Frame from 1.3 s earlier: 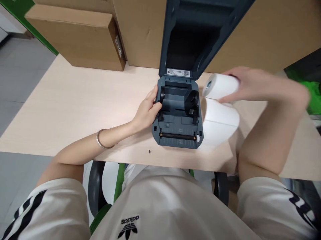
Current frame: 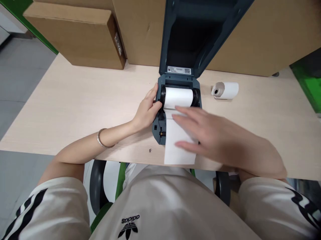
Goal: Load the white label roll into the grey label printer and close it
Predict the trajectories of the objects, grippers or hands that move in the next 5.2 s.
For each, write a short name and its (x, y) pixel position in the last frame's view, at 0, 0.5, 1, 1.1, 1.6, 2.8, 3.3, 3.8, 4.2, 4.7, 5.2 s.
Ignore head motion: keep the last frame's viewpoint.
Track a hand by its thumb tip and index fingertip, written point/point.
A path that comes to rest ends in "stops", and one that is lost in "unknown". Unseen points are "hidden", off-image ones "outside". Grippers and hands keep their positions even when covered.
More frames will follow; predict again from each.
large white label roll: (179, 97) (179, 97) (179, 97) (179, 97) (179, 97) (179, 97) (179, 97) (179, 97) (179, 97) (178, 98) (204, 73)
grey label printer lid: (195, 33) (195, 33) (195, 33) (198, 25) (217, 47) (183, 106) (184, 106) (218, 44) (198, 19) (199, 23) (199, 23)
left hand: (159, 103)/(160, 81) (160, 103)/(159, 82) (154, 91)/(161, 79) (149, 89)/(159, 79) (142, 90)/(148, 74) unknown
right hand: (175, 136)/(169, 115) (165, 168)/(156, 133) unknown

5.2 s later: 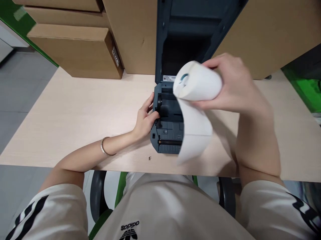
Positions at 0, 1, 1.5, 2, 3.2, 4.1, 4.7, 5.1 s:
large white label roll: (198, 83) (204, 94) stops
small white paper roll: (216, 98) (216, 98) (230, 87) (176, 103) (173, 115) stops
grey label printer lid: (190, 36) (190, 36) (190, 36) (190, 36) (190, 36) (190, 36) (189, 36) (186, 64)
left hand: (157, 115)/(156, 91) (157, 115)/(156, 91) (157, 115)/(156, 91) (157, 115)/(156, 91) (162, 117)/(157, 89) (165, 114)/(156, 89) (168, 115)/(157, 88) (187, 156)/(174, 95)
right hand: (187, 100)/(191, 75) (211, 95)/(211, 76) (218, 94)/(224, 89) (173, 110)/(170, 99) (190, 162)/(183, 176) (209, 209)/(190, 189) (216, 56)/(202, 43) unknown

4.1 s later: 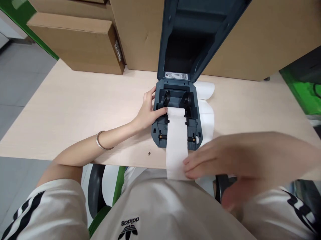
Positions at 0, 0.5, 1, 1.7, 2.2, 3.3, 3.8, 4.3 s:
grey label printer lid: (194, 36) (193, 32) (189, 60) (183, 108) (181, 110) (182, 110) (183, 104) (213, 38)
left hand: (166, 111)/(158, 85) (168, 111)/(158, 84) (188, 150)/(177, 89) (167, 118)/(167, 72) (167, 109)/(160, 76) (152, 97)/(159, 85) (148, 98)/(155, 85) (160, 104)/(155, 86)
right hand: (208, 201)/(189, 181) (218, 53)/(205, 41) unknown

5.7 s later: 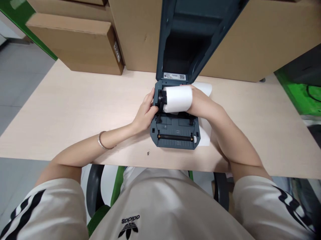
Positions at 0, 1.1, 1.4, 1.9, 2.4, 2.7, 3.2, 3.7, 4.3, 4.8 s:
large white label roll: (203, 89) (203, 89) (203, 89) (199, 90) (228, 104) (186, 97) (173, 100) (174, 102) stops
small white paper roll: (178, 99) (216, 100) (214, 102) hidden hidden hidden (216, 101) stops
left hand: (157, 107)/(158, 88) (156, 108)/(155, 87) (156, 108)/(155, 87) (156, 108)/(154, 87) (157, 108)/(157, 87) (157, 108)/(157, 87) (157, 108)/(157, 87) (157, 108)/(156, 87) (155, 105)/(156, 87) (142, 94)/(156, 84)
right hand: (171, 104)/(163, 99) (212, 105)/(209, 102) (208, 106)/(204, 101) (196, 101)/(190, 87) (225, 125)/(216, 104) (189, 114)/(177, 86) (174, 110)/(167, 94) (164, 145)/(166, 122) (179, 132)/(170, 115) (229, 45)/(199, 40)

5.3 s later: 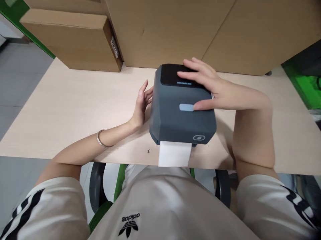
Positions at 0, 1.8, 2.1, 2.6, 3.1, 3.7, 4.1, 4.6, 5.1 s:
large white label roll: (175, 99) (175, 99) (175, 99) (175, 99) (173, 97) (220, 78) (200, 91) (205, 93) (205, 93)
small white paper roll: (218, 96) (218, 96) (218, 96) (218, 96) (218, 96) (218, 96) (218, 96) (221, 94) (243, 73)
grey label printer lid: (185, 97) (197, 78) (193, 31) (189, 33) stops
left hand: (136, 93)/(149, 78) (151, 96)/(162, 85) (159, 107)/(154, 85) (157, 106)/(156, 85) stops
right hand: (188, 102)/(174, 74) (209, 100)/(202, 65) (212, 41)/(203, 58) (170, 105)/(167, 88) (172, 108)/(165, 91) (214, 95)/(213, 72) (198, 100)/(191, 88) (215, 100)/(212, 89) (227, 84)/(229, 78)

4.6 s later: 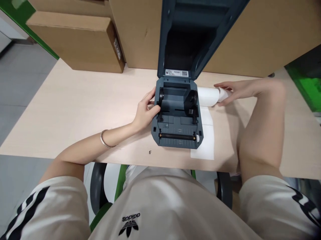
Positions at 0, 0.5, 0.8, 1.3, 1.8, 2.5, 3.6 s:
small white paper roll: (224, 95) (247, 75) (190, 91) (177, 103) (174, 108) stops
grey label printer lid: (192, 34) (192, 34) (192, 34) (192, 34) (192, 34) (192, 34) (217, 28)
left hand: (159, 107)/(159, 86) (160, 106)/(159, 86) (159, 107)/(158, 85) (158, 108)/(159, 85) (161, 108)/(160, 85) (167, 111)/(160, 82) (170, 160)/(163, 78)
right hand: (217, 101)/(214, 90) (230, 86)/(232, 80) (184, 102)/(188, 95) (183, 110)/(174, 100) (182, 140)/(173, 137) (176, 167)/(177, 154) (191, 104)/(176, 79)

